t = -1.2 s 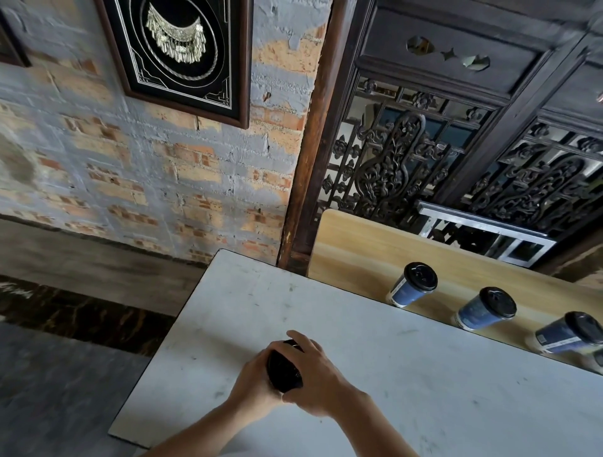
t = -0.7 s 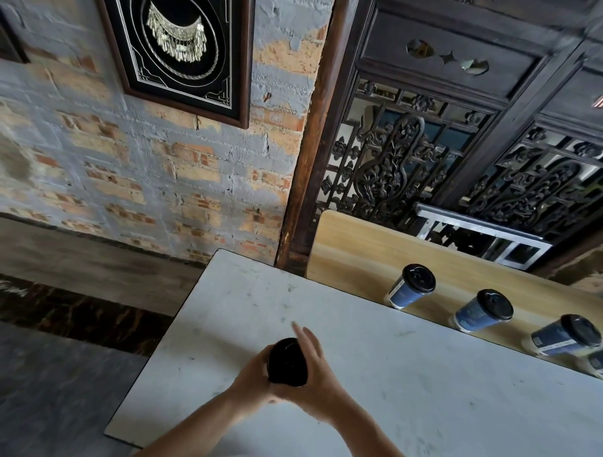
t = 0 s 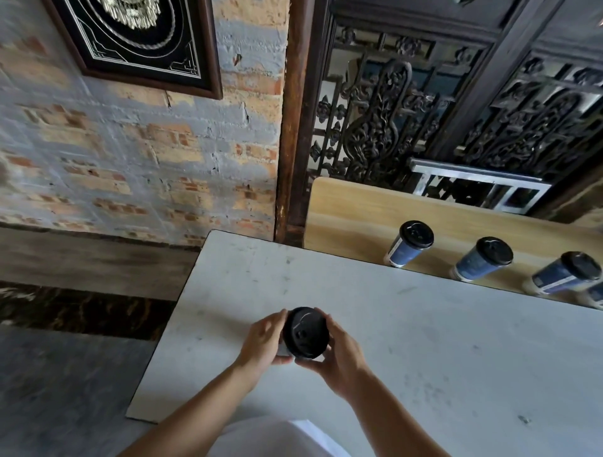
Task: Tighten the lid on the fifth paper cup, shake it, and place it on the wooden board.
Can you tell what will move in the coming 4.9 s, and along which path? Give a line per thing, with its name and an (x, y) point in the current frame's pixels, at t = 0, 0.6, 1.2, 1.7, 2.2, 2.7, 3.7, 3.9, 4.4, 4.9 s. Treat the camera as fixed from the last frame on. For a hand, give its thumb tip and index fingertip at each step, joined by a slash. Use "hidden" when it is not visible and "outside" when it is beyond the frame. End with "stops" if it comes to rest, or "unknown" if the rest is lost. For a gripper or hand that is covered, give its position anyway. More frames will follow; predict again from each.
blue paper cup with black lid: (304, 334) (297, 332) (300, 328) (305, 328) (307, 325) (311, 317) (316, 328) (309, 322) (310, 317) (313, 317)
left hand: (285, 308)/(299, 315) (277, 304)/(295, 313) (279, 307)/(293, 312) (282, 303)/(291, 316) (286, 300)/(299, 312) (287, 302)/(300, 305) (304, 296)/(299, 313) (300, 292)/(309, 301) (291, 298)/(315, 291) (300, 338)/(316, 292)
right hand: (319, 316)/(307, 313) (316, 317)/(303, 319) (319, 312)/(306, 318) (329, 313)/(313, 313) (330, 313)/(315, 312) (333, 312)/(321, 308) (340, 314)/(325, 315) (328, 310)/(319, 309) (327, 309)/(324, 298) (307, 343)/(320, 298)

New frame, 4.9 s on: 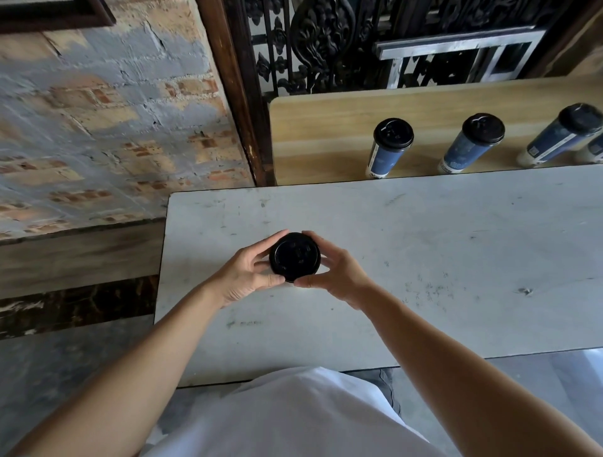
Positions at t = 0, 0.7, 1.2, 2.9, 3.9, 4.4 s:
blue paper cup with black lid: (295, 257) (310, 244) (320, 214) (343, 175) (302, 141) (308, 151)
left hand: (287, 281)/(290, 231) (273, 249)/(277, 251) (306, 272)/(278, 259) (299, 270)/(275, 259) stops
right hand: (295, 285)/(299, 236) (300, 262)/(308, 234) (327, 233)/(316, 200) (340, 196)/(336, 180) (296, 160)/(302, 135) (303, 176)/(309, 152)

